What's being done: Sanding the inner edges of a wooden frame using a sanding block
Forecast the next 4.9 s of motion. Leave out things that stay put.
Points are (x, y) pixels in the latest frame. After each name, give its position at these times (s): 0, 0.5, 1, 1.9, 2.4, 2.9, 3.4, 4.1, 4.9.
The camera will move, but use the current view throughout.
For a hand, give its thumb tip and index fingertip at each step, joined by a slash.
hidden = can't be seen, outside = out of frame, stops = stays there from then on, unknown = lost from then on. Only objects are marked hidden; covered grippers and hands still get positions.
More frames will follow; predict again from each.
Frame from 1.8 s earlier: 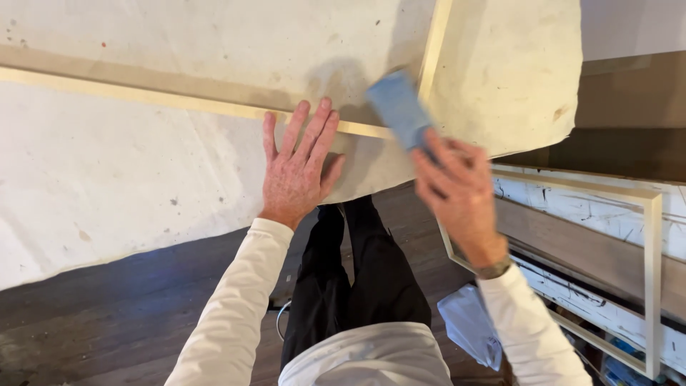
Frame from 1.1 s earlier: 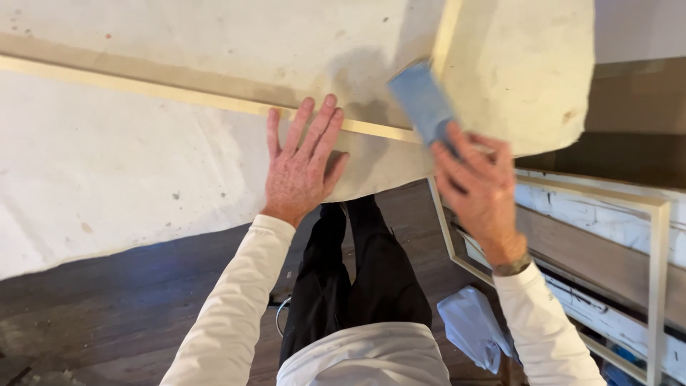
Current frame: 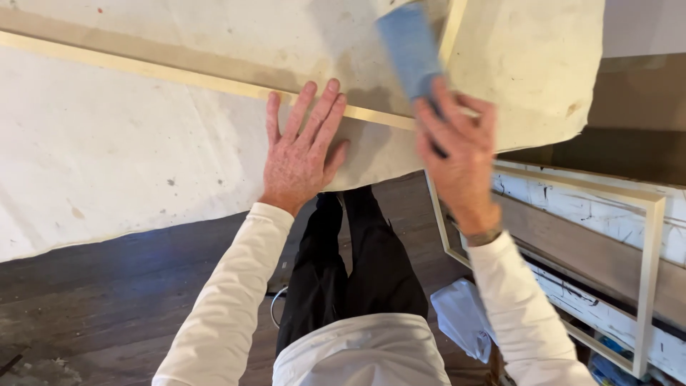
blue sanding block: (419, 75) (420, 112) (399, 82) (434, 66) (406, 113) (421, 76) (426, 112) (445, 96) (414, 113)
light wooden rectangular frame: (236, 59) (235, 54) (236, 54) (230, 58) (230, 50) (235, 58) (234, 54) (236, 58) (248, 42)
right hand: (425, 132)/(418, 113) (430, 158)/(422, 144) (408, 136)/(403, 116) (423, 124)/(421, 102) (420, 157)/(410, 138) (440, 128)/(436, 107) (436, 155)/(427, 141) (457, 137)/(448, 120) (427, 156)/(416, 141)

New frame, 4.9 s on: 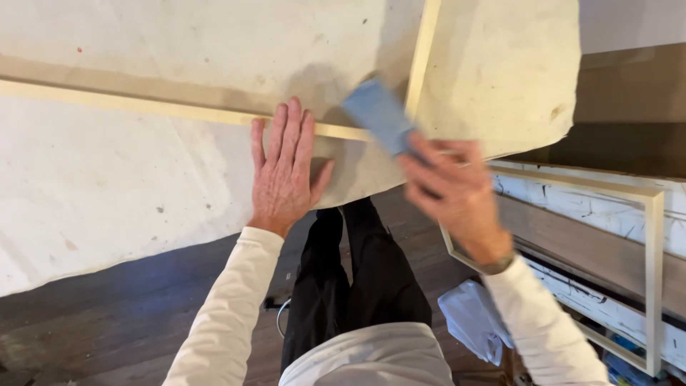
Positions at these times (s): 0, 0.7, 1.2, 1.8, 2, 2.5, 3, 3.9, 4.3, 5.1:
blue sanding block: (390, 129) (418, 109) (373, 135) (375, 134) (489, 194) (500, 228) (504, 236) (618, 209) (512, 220) (429, 117)
light wooden rectangular frame: (220, 70) (216, 84) (211, 83) (226, 78) (243, 64) (258, 51) (248, 19) outside (197, 70) (220, 130)
left hand: (331, 157)/(310, 114) (327, 155)/(310, 115) (325, 155)/(309, 115) (329, 155)/(304, 112) (334, 166)/(312, 125) (380, 170)/(380, 137) (427, 161)/(419, 137) (321, 210)/(364, 180) (300, 177)/(317, 147) (319, 171)/(282, 163)
right hand: (406, 170)/(393, 157) (413, 150)/(406, 133) (394, 164)/(384, 150) (409, 171)/(403, 157) (480, 228)/(486, 219) (497, 260)/(512, 242) (498, 269)/(515, 251) (597, 267)/(583, 249) (519, 245)/(528, 208) (430, 154)/(421, 137)

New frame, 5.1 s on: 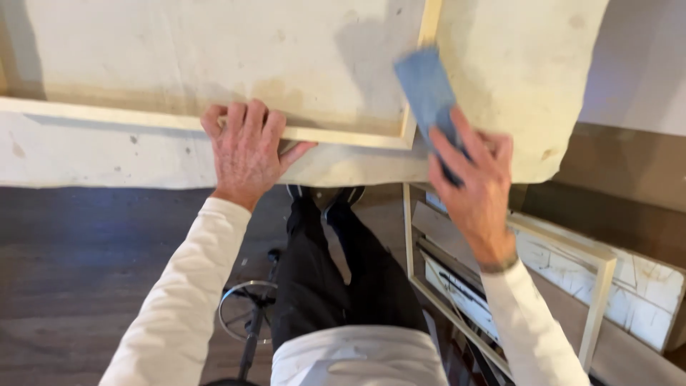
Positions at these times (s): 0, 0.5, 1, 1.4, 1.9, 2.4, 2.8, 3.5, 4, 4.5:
blue sanding block: (435, 113) (402, 136) (385, 105) (400, 134) (393, 92) (426, 113) (425, 82) (390, 88) (424, 118) (381, 123)
light wooden rectangular frame: (217, 70) (221, 85) (202, 65) (211, 64) (213, 80) (210, 77) (226, 82) (208, 78) (209, 76) (218, 75)
right hand: (426, 151)/(423, 130) (416, 169)/(405, 149) (393, 161)/(384, 145) (414, 166)/(401, 153) (400, 147)/(390, 127) (417, 152)/(413, 130) (411, 135)/(412, 113) (398, 143)/(390, 125) (421, 155)/(415, 138) (402, 161)/(391, 144)

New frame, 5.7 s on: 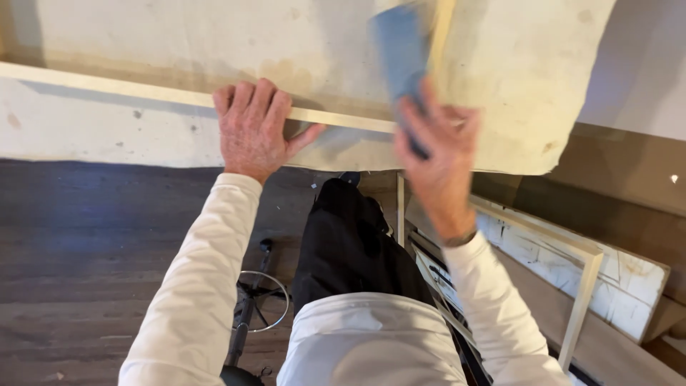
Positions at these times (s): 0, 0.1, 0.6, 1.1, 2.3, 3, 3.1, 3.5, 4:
blue sanding block: (408, 79) (399, 126) (425, 97) (405, 135) (395, 113) (403, 127) (442, 113) (424, 83) (427, 127)
light wooden rectangular frame: (225, 61) (230, 63) (226, 68) (232, 60) (240, 65) (227, 61) (222, 65) (227, 65) (230, 59)
right hand: (405, 136)/(403, 114) (410, 158)/(404, 138) (419, 144)/(415, 122) (424, 165)/(414, 154) (411, 150)/(405, 129) (414, 162)/(408, 143) (428, 147)/(425, 126) (421, 138)/(416, 119) (433, 163)/(427, 146)

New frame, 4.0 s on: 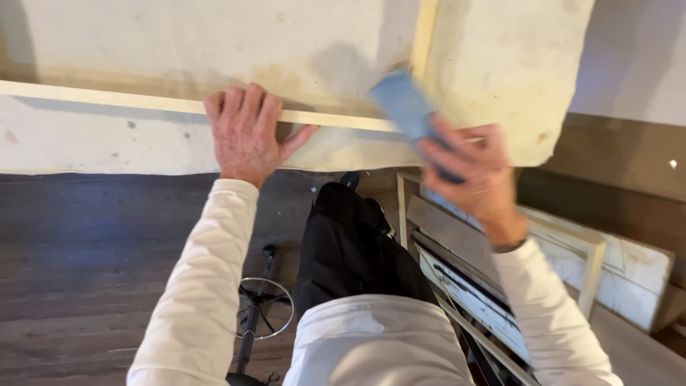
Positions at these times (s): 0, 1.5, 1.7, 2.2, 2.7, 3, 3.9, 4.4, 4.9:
blue sanding block: (418, 123) (385, 111) (419, 85) (414, 115) (390, 95) (390, 82) (412, 79) (414, 118) (393, 83)
right hand: (427, 159)/(419, 141) (404, 150)/(395, 132) (413, 133)/(409, 110) (419, 147)/(416, 129) (403, 141)/(397, 123) (399, 140)/(392, 121) (411, 130)/(404, 111) (420, 152)/(416, 133) (399, 142)/(394, 122)

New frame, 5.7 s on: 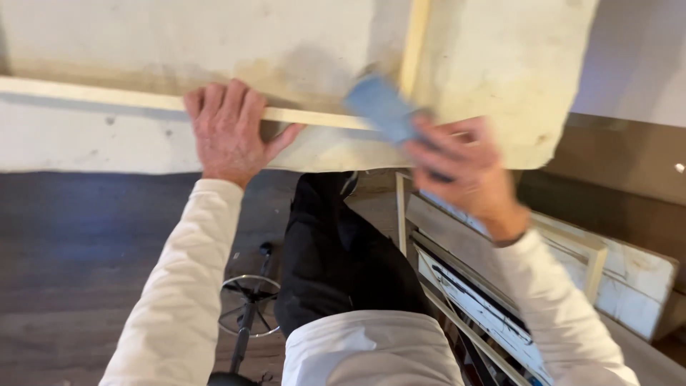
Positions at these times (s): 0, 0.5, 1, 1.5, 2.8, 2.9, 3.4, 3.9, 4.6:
blue sanding block: (397, 123) (379, 105) (417, 199) (462, 240) (561, 229) (590, 230) (554, 209) (485, 99) (427, 99)
light wooden rectangular frame: (214, 61) (229, 67) (240, 41) (257, 33) outside outside (230, 3) (271, 10) (274, 46)
left hand: (307, 124)/(255, 116) (309, 125)/(261, 114) (313, 123)/(276, 87) (380, 156)/(388, 116) (424, 15)/outside (360, 90)/(390, 63) (116, 83)/(130, 56) (382, 92)/(351, 36) (353, 88)/(316, 63)
right hand: (409, 156)/(404, 140) (404, 139)/(398, 123) (425, 230)/(425, 217) (468, 275)/(480, 248) (551, 279)/(551, 242) (582, 276)/(587, 235) (573, 228)/(541, 193) (483, 141)/(502, 106) (430, 117)/(429, 94)

